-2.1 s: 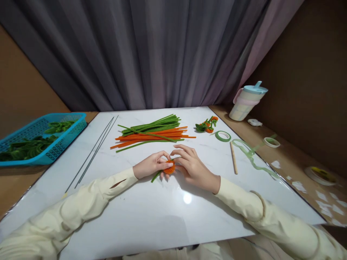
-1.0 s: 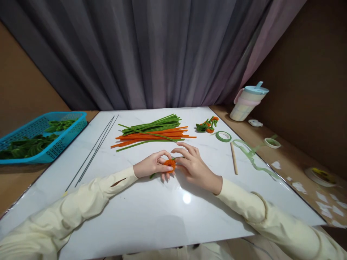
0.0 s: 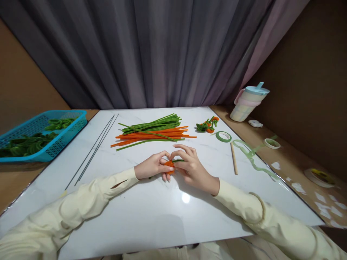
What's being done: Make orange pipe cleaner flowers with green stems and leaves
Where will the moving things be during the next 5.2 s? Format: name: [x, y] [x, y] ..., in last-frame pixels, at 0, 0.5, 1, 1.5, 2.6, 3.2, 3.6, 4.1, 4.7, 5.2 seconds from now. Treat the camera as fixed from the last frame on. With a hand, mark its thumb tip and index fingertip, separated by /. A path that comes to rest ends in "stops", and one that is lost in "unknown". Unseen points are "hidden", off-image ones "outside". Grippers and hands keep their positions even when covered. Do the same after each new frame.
orange pipe cleaner flower with green stem: [170, 167] [171, 167] [170, 168] [169, 167] [168, 166] [173, 164] [177, 166] stops
left hand: [177, 168]/[172, 163] [175, 159]/[172, 161] [176, 161]/[173, 164] [175, 160]/[172, 164] [175, 159]/[171, 164] [176, 158]/[177, 160] [175, 163]/[173, 163] [176, 163]/[172, 163] [175, 168]/[171, 165] [174, 168]/[169, 165]
right hand: [178, 166]/[172, 171] [178, 163]/[173, 166] [179, 166]/[175, 172] [177, 163]/[174, 166] [176, 167]/[175, 169] [173, 167]/[167, 155] [173, 175]/[171, 159] [172, 174]/[171, 170] [173, 170]/[173, 171] [173, 174]/[172, 169]

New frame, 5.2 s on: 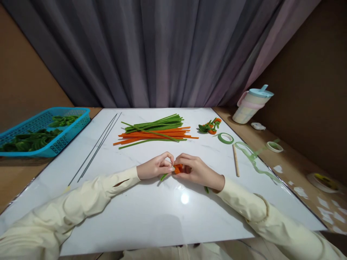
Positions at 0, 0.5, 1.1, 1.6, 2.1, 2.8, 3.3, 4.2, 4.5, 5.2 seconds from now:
orange pipe cleaner flower with green stem: [178, 168] [179, 165] [182, 167] [181, 170] [182, 171] [183, 174] [181, 174] [181, 178] [181, 178] [178, 169]
left hand: [177, 168]/[172, 165] [178, 170]/[170, 167] [178, 172]/[175, 175] [177, 173]/[175, 177] [176, 174]/[175, 179] [176, 177]/[176, 182] [175, 176]/[175, 178] [177, 181]/[175, 184] [176, 179]/[174, 183] [174, 172]/[172, 172]
right hand: [175, 175]/[174, 169] [177, 172]/[175, 165] [180, 174]/[178, 165] [181, 174]/[176, 168] [181, 175]/[178, 175] [182, 180]/[184, 178] [182, 179]/[183, 174] [179, 184]/[181, 179] [179, 183]/[180, 178] [176, 175]/[178, 169]

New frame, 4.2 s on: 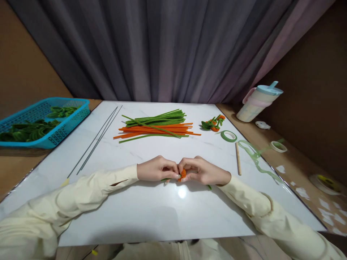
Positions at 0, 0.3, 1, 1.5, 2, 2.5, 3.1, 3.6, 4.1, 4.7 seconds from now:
orange pipe cleaner flower with green stem: [183, 174] [183, 174] [180, 165] [181, 162] [178, 158] [178, 164] [179, 167] stops
left hand: [178, 177]/[176, 180] [177, 175]/[176, 179] [176, 168]/[173, 168] [182, 162]/[181, 164] [180, 154]/[177, 158] [179, 158]/[177, 158] [178, 163]/[181, 160] [179, 168]/[180, 163] [178, 169]/[183, 164] [181, 168]/[186, 163]
right hand: [181, 180]/[182, 176] [181, 180]/[182, 175] [178, 171]/[180, 165] [176, 168]/[180, 160] [184, 159]/[181, 159] [181, 164]/[183, 171] [184, 166]/[185, 167] [183, 171]/[184, 172] [181, 170]/[185, 166] [183, 175]/[183, 173]

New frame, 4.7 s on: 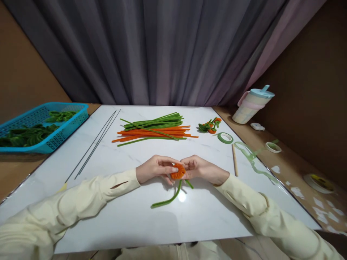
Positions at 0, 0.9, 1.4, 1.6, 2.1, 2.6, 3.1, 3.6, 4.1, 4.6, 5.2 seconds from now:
orange pipe cleaner flower with green stem: [178, 171] [177, 162] [181, 170] [181, 170] [180, 166] [178, 164] [176, 160] stops
left hand: [178, 171]/[183, 165] [176, 164]/[175, 159] [181, 169]/[178, 170] [181, 169]/[180, 172] [181, 165]/[180, 167] [180, 166]/[179, 166] [180, 161]/[178, 156] [180, 161]/[179, 161] [179, 160]/[178, 162] [180, 162]/[178, 161] [179, 168]/[175, 164]
right hand: [180, 178]/[180, 175] [174, 169]/[171, 152] [170, 177]/[164, 153] [169, 174]/[165, 155] [171, 178]/[169, 145] [170, 174]/[168, 146] [180, 160]/[175, 154] [180, 161]/[180, 167] [187, 161]/[179, 163] [186, 161]/[179, 162] [187, 164]/[182, 169]

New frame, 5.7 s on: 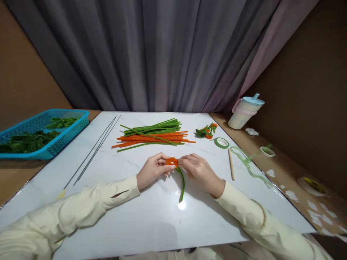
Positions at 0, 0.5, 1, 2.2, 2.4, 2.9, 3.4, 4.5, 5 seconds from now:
orange pipe cleaner flower with green stem: [172, 163] [175, 166] [175, 165] [175, 167] [178, 163] [174, 167] [175, 174] [176, 179] [176, 171]
left hand: [177, 167]/[172, 163] [175, 162]/[174, 166] [177, 165]/[174, 166] [175, 171]/[175, 164] [173, 167]/[175, 161] [171, 164]/[174, 163] [172, 170]/[176, 170] [174, 173]/[176, 176] [175, 168]/[174, 166]
right hand: [183, 163]/[178, 166] [181, 166]/[174, 161] [183, 166]/[174, 162] [178, 170]/[169, 157] [177, 166]/[175, 164] [176, 161]/[175, 170] [175, 168]/[176, 174] [174, 174]/[175, 177] [176, 162]/[175, 171]

